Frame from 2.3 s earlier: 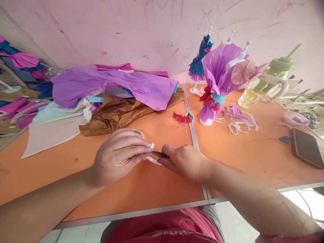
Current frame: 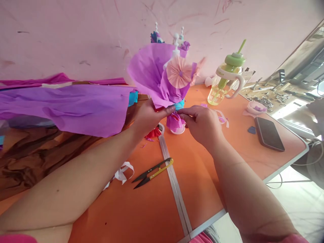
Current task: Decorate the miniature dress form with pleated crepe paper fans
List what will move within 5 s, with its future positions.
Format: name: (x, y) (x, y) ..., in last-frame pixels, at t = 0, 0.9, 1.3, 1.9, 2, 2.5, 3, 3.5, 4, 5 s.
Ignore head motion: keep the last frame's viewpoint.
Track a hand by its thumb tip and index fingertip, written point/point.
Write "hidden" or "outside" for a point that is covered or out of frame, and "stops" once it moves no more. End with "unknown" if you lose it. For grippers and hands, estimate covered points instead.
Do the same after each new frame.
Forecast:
miniature dress form in purple crepe paper: (172, 91) (166, 110) (166, 110) (164, 104) (165, 103) (167, 104) (167, 103) (167, 101) stops
left hand: (175, 109)/(171, 104) (167, 108)/(168, 113) (166, 107)/(166, 115) (166, 108)/(163, 115) (166, 107)/(164, 115) (168, 110)/(168, 111) (166, 110)/(167, 110) (166, 112)/(165, 111) (167, 114)/(165, 111) (170, 115)/(166, 111)
right hand: (183, 114)/(177, 116) (178, 117)/(168, 114) (176, 118)/(168, 112) (175, 117)/(168, 111) (176, 117)/(168, 110) (176, 116)/(169, 110) (173, 115)/(176, 108) (173, 119)/(174, 119) (176, 117)/(170, 111) (179, 115)/(171, 117)

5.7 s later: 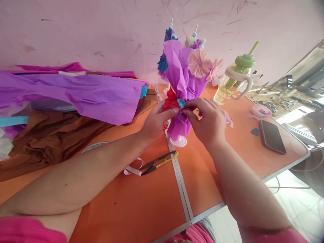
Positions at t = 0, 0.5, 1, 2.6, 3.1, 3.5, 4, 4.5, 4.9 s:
miniature dress form in purple crepe paper: (183, 95) (185, 93) (186, 98) (187, 102) (188, 104) (186, 105) (185, 103) (186, 99) (183, 103)
right hand: (187, 109)/(187, 107) (187, 109)/(189, 108) (186, 111)/(189, 110) (195, 107)/(192, 108) (192, 109)/(192, 109) (189, 112)/(192, 111) (188, 113)/(194, 113) (187, 115)/(193, 113) (185, 111)/(187, 111)

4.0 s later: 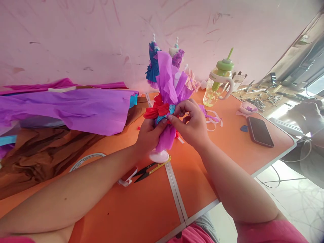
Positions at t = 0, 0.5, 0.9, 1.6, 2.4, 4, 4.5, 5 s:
miniature dress form in purple crepe paper: (168, 108) (168, 105) (167, 109) (165, 111) (166, 112) (161, 107) (163, 104) (168, 105)
left hand: (168, 119)/(168, 115) (167, 118)/(166, 115) (165, 117)/(167, 115) (165, 118)/(166, 114) (166, 119)/(165, 114) (158, 113)/(158, 111) unknown
right hand: (171, 117)/(177, 117) (171, 119)/(176, 117) (169, 116)/(170, 115) (170, 116)/(169, 114) (170, 117)/(167, 117) (169, 113)/(175, 111) (159, 121)/(171, 126) (172, 117)/(171, 108)

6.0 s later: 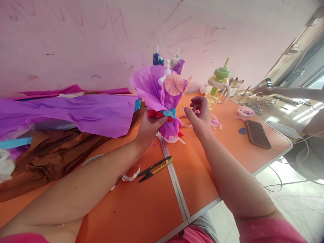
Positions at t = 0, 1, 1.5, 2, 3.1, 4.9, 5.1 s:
left hand: (168, 118)/(163, 111) (167, 120)/(166, 117) (171, 123)/(170, 116) (170, 123)/(169, 116) (170, 125)/(168, 115) (166, 121)/(167, 116) (166, 121)/(166, 114)
right hand: (182, 110)/(185, 103) (169, 120)/(185, 95) (182, 114)/(194, 92) (171, 119)/(172, 120) (175, 118)/(177, 119) (175, 119)/(182, 96) (174, 118)/(180, 102)

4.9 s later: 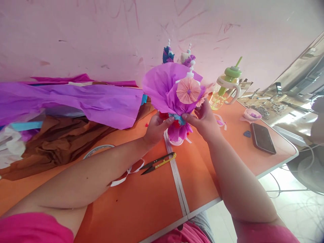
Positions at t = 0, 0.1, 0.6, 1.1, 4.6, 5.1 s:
miniature dress form in purple crepe paper: (177, 105) (178, 105) (182, 101) (182, 103) (158, 95) (178, 101)
left hand: (174, 117)/(175, 112) (174, 117)/(174, 110) (178, 120)/(176, 108) (183, 134)/(181, 118) (176, 125)/(171, 122) (177, 130)/(173, 128)
right hand: (183, 115)/(192, 93) (183, 115)/(190, 98) (186, 111)/(194, 97) (207, 105)/(201, 101) (195, 121)/(189, 115) (189, 110)/(187, 106)

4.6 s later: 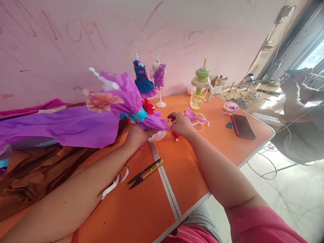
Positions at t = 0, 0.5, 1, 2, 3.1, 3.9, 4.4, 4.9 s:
miniature dress form in purple crepe paper: (131, 107) (152, 109) (153, 110) (155, 108) stops
black and yellow thread snips: (146, 173) (146, 173) (146, 173) (146, 173) (146, 173) (146, 173) (146, 173) (135, 173)
roll of double-sided tape: (79, 178) (79, 178) (79, 178) (79, 178) (79, 178) (79, 178) (79, 178) (88, 198)
white tape backing strip: (115, 184) (115, 184) (115, 184) (115, 184) (115, 184) (75, 212) (101, 198) (105, 189)
left hand: (158, 131)/(154, 129) (161, 136)/(158, 134) (163, 135)/(159, 132) (162, 137)/(162, 135) (144, 132)/(142, 129) (61, 121)/(56, 115) outside (94, 215)/(110, 189)
right hand: (175, 123)/(169, 119) (165, 115)/(163, 111) (159, 123)/(165, 108) (155, 124)/(167, 108) (174, 147)/(177, 146) (93, 241)/(72, 231) (121, 188)/(125, 181) (147, 171)/(145, 159)

